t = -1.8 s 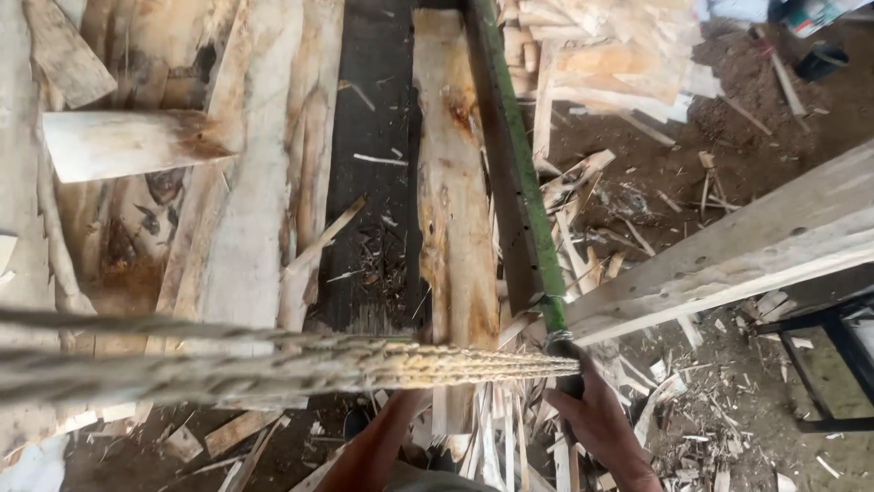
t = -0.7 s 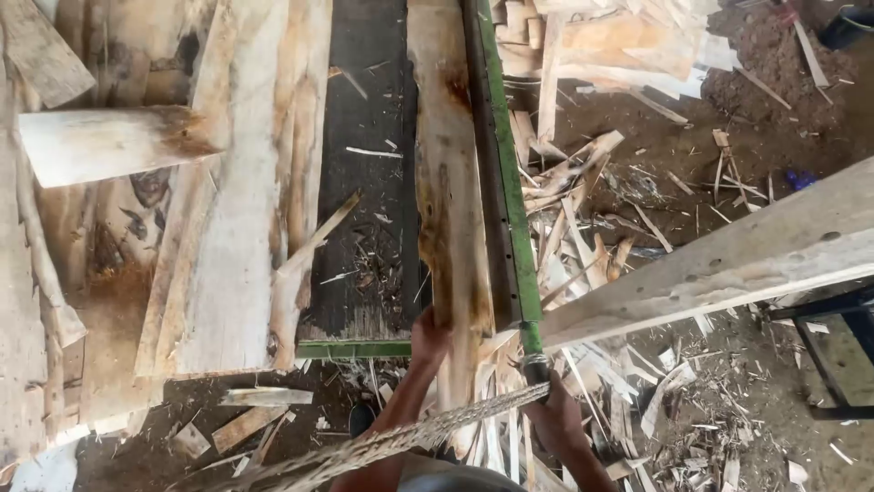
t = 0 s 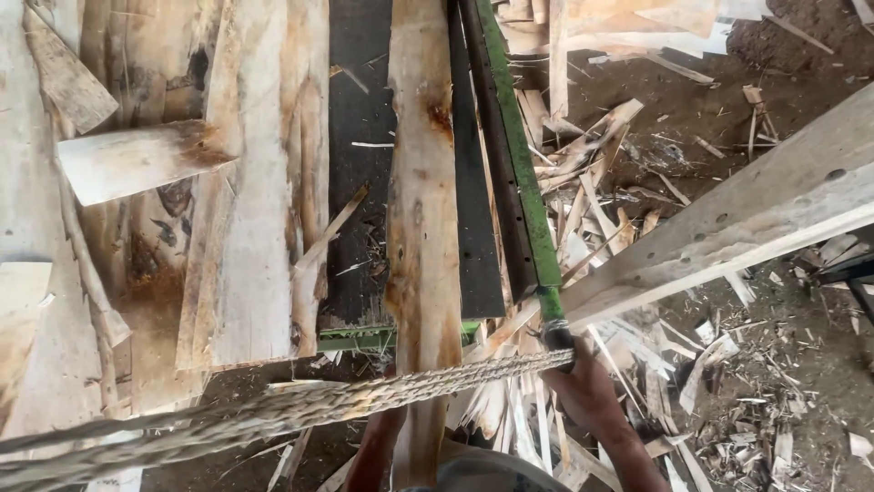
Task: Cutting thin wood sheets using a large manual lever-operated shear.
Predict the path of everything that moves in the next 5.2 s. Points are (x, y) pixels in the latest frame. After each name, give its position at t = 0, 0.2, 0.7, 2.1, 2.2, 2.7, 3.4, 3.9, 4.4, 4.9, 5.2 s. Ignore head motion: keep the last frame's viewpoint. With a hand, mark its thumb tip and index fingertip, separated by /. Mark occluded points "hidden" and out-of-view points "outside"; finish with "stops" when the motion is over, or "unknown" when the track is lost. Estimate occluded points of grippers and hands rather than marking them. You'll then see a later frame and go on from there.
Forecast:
green shear blade lever with black handle: (516, 148) (516, 157) (526, 166) (502, 148) (496, 147) (476, 155) (478, 158) (469, 156) (479, 146) (470, 145) (483, 165)
long veneer strip with orange-brown knot: (425, 219) (425, 221) (425, 213) (451, 217) (454, 213) (447, 212) (453, 208) (449, 203) (449, 185) stops
left hand: (410, 392)/(412, 390) (410, 384)/(412, 386) (461, 369)/(439, 328) (450, 349)/(446, 347) (453, 339)/(450, 331) (447, 315)/(449, 318) (454, 298)/(447, 287) (445, 327)/(425, 299) (445, 300)/(429, 271) (438, 288)/(421, 259) (442, 277)/(424, 253)
right hand: (549, 372)/(558, 340) (548, 373)/(560, 341) (548, 371)/(561, 344) (552, 371)/(552, 331) (548, 368)/(556, 332) (539, 368)/(551, 334) (546, 373)/(564, 334) (534, 377)/(541, 354) (551, 358)/(559, 340) (538, 366)/(547, 339) (545, 379)/(553, 356)

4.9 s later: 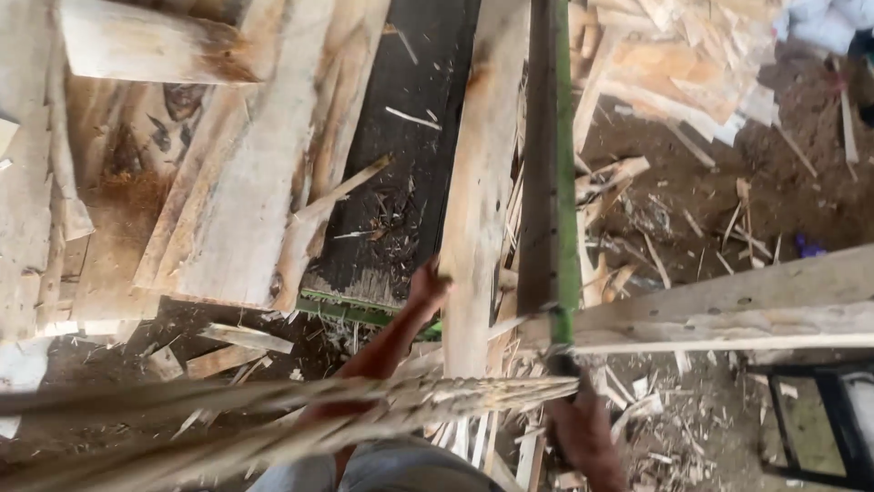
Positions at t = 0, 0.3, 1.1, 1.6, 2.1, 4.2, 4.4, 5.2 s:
green shear blade lever with black handle: (553, 157) (558, 181) (555, 177) (569, 172) (586, 185) (586, 185) (586, 185) (577, 171)
long veneer strip with orange-brown knot: (482, 178) (486, 182) (486, 178) (475, 187) (467, 193) (478, 195) (491, 211) (490, 192)
left hand: (446, 285)/(435, 251) (453, 275)/(440, 246) (455, 267)/(448, 237) (439, 281)/(425, 251) (445, 264)/(436, 268) (474, 313)/(468, 287) (458, 317)/(434, 293) (463, 312)/(453, 296)
right hand: (545, 392)/(556, 367) (544, 405)/(554, 384) (540, 407)/(550, 383) (550, 405)/(557, 375) (567, 414)/(533, 393) (451, 407)/(452, 386) (474, 415)/(470, 401) (545, 406)/(561, 368)

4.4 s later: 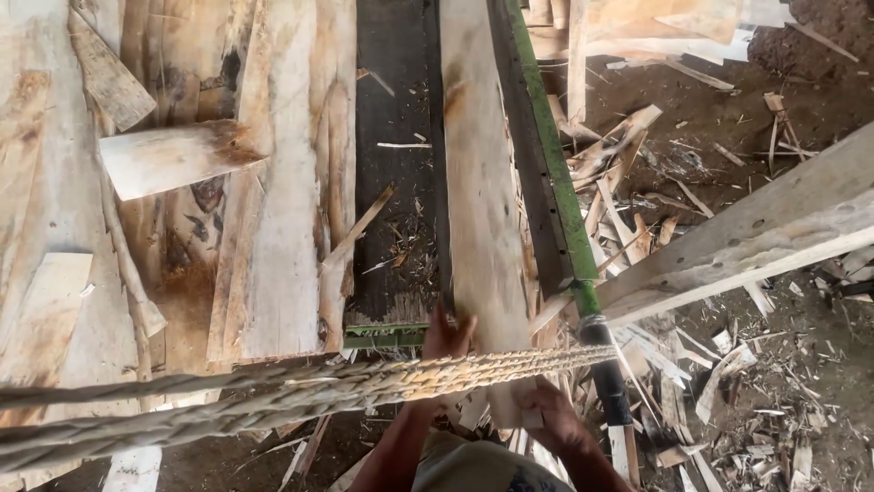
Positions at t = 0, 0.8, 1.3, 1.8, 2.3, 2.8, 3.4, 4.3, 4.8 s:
green shear blade lever with black handle: (542, 148) (532, 143) (506, 126) (502, 142) (497, 173) (496, 175) (531, 172) stops
long veneer strip with orange-brown knot: (483, 202) (483, 185) (471, 178) (471, 199) (474, 211) (465, 177) (454, 187) (441, 203) (285, 220)
left hand: (475, 307)/(446, 291) (489, 304)/(478, 291) (474, 301)/(469, 291) (473, 325)/(469, 309) (477, 324)/(471, 318) (473, 299)/(461, 284) (444, 295)/(442, 296) (451, 252)/(446, 237) (364, 259)/(358, 246)
right hand: (524, 398)/(519, 386) (578, 370)/(587, 331) (574, 363)/(582, 331) (573, 372)/(588, 336) (554, 382)/(565, 355) (533, 383)/(538, 365) (570, 375)/(547, 368) (528, 411)/(525, 405) (576, 335)/(580, 310)

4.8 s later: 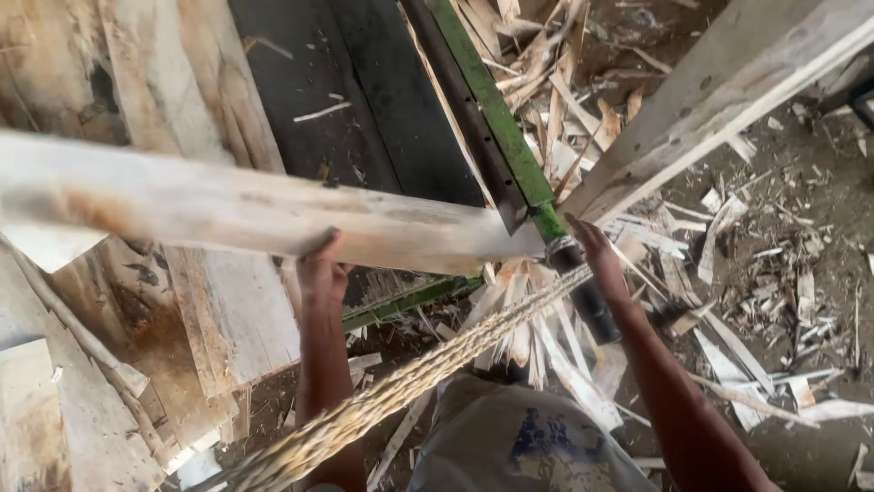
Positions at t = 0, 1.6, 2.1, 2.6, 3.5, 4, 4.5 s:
green shear blade lever with black handle: (485, 96) (461, 75) (438, 57) stops
long veneer strip with orange-brown knot: (246, 213) (236, 297) (261, 343) (16, 451) hidden hidden hidden
long pale veneer strip with ragged edges: (198, 144) (198, 144) (198, 144) (198, 144) (198, 144) (198, 144) (112, 210)
left hand: (342, 231)/(333, 219) (387, 267)/(388, 266) (395, 353)/(391, 344) (163, 431)/(178, 415) (311, 454)/(318, 438) (277, 341)/(241, 324) (283, 335)/(247, 311)
right hand: (580, 247)/(579, 221) (598, 271)/(586, 263) unknown

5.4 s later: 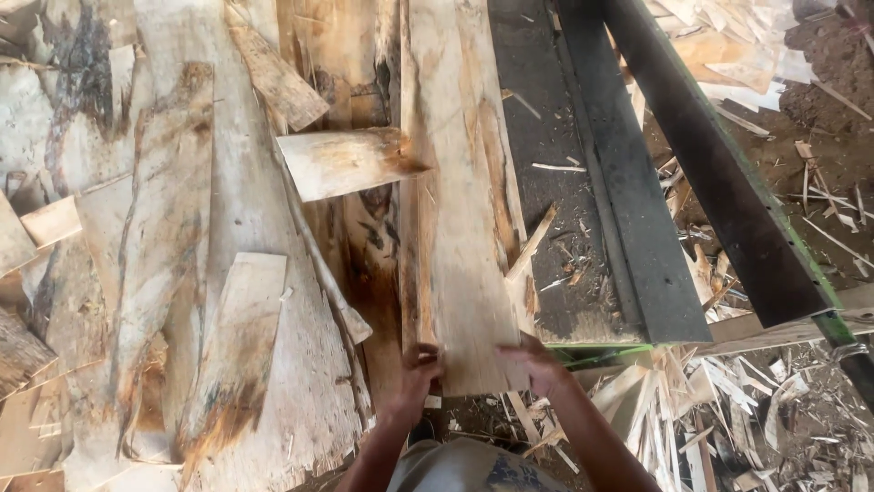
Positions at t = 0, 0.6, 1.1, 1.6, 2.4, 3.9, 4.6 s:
long pale veneer strip with ragged edges: (462, 191) (488, 229) (564, 214) (573, 209) (469, 293) (449, 393) (460, 305)
thin wood sliver: hidden hidden hidden hidden (764, 183) (715, 345) (821, 346)
left hand: (442, 362)/(440, 355) (476, 332)/(484, 334) (559, 202)/(558, 182) (552, 225)/(553, 200) (271, 381)/(287, 358) (399, 421)/(380, 388) (448, 316)/(425, 288)
right hand: (497, 348)/(497, 325) (551, 398)/(553, 366) unknown

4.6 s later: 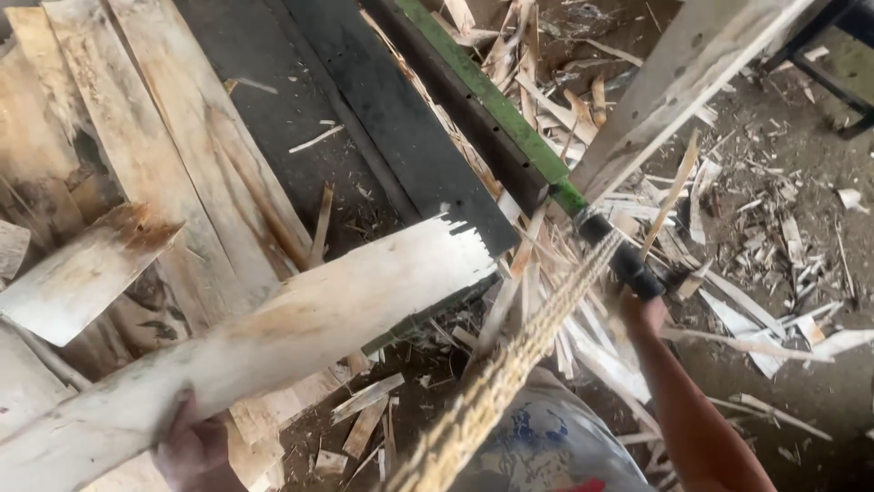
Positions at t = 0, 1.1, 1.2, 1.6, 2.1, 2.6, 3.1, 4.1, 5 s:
green shear blade lever with black handle: (471, 96) (432, 102) (439, 90) (442, 128) (430, 100) (431, 92) (422, 101) (452, 79) (450, 58)
long pale veneer strip with ragged edges: (225, 362) (226, 271) (229, 272) (234, 289) (205, 273) (184, 310) (184, 300) (375, 247) (431, 186)
left hand: (195, 392)/(166, 372) (243, 267)/(231, 266) (240, 268)/(230, 268) (248, 265)/(239, 265) (279, 199)/(274, 188) (221, 364)/(169, 352) (170, 365)/(161, 352) (431, 421)/(403, 409) (471, 336)/(438, 312)
right hand: (627, 287)/(621, 293) (571, 271)/(551, 251) (572, 260)/(558, 245) (555, 300)/(551, 276) (565, 269)/(558, 262) (556, 267)/(548, 267) (560, 284)/(582, 272) (580, 272)/(575, 254) (593, 273)/(581, 237)

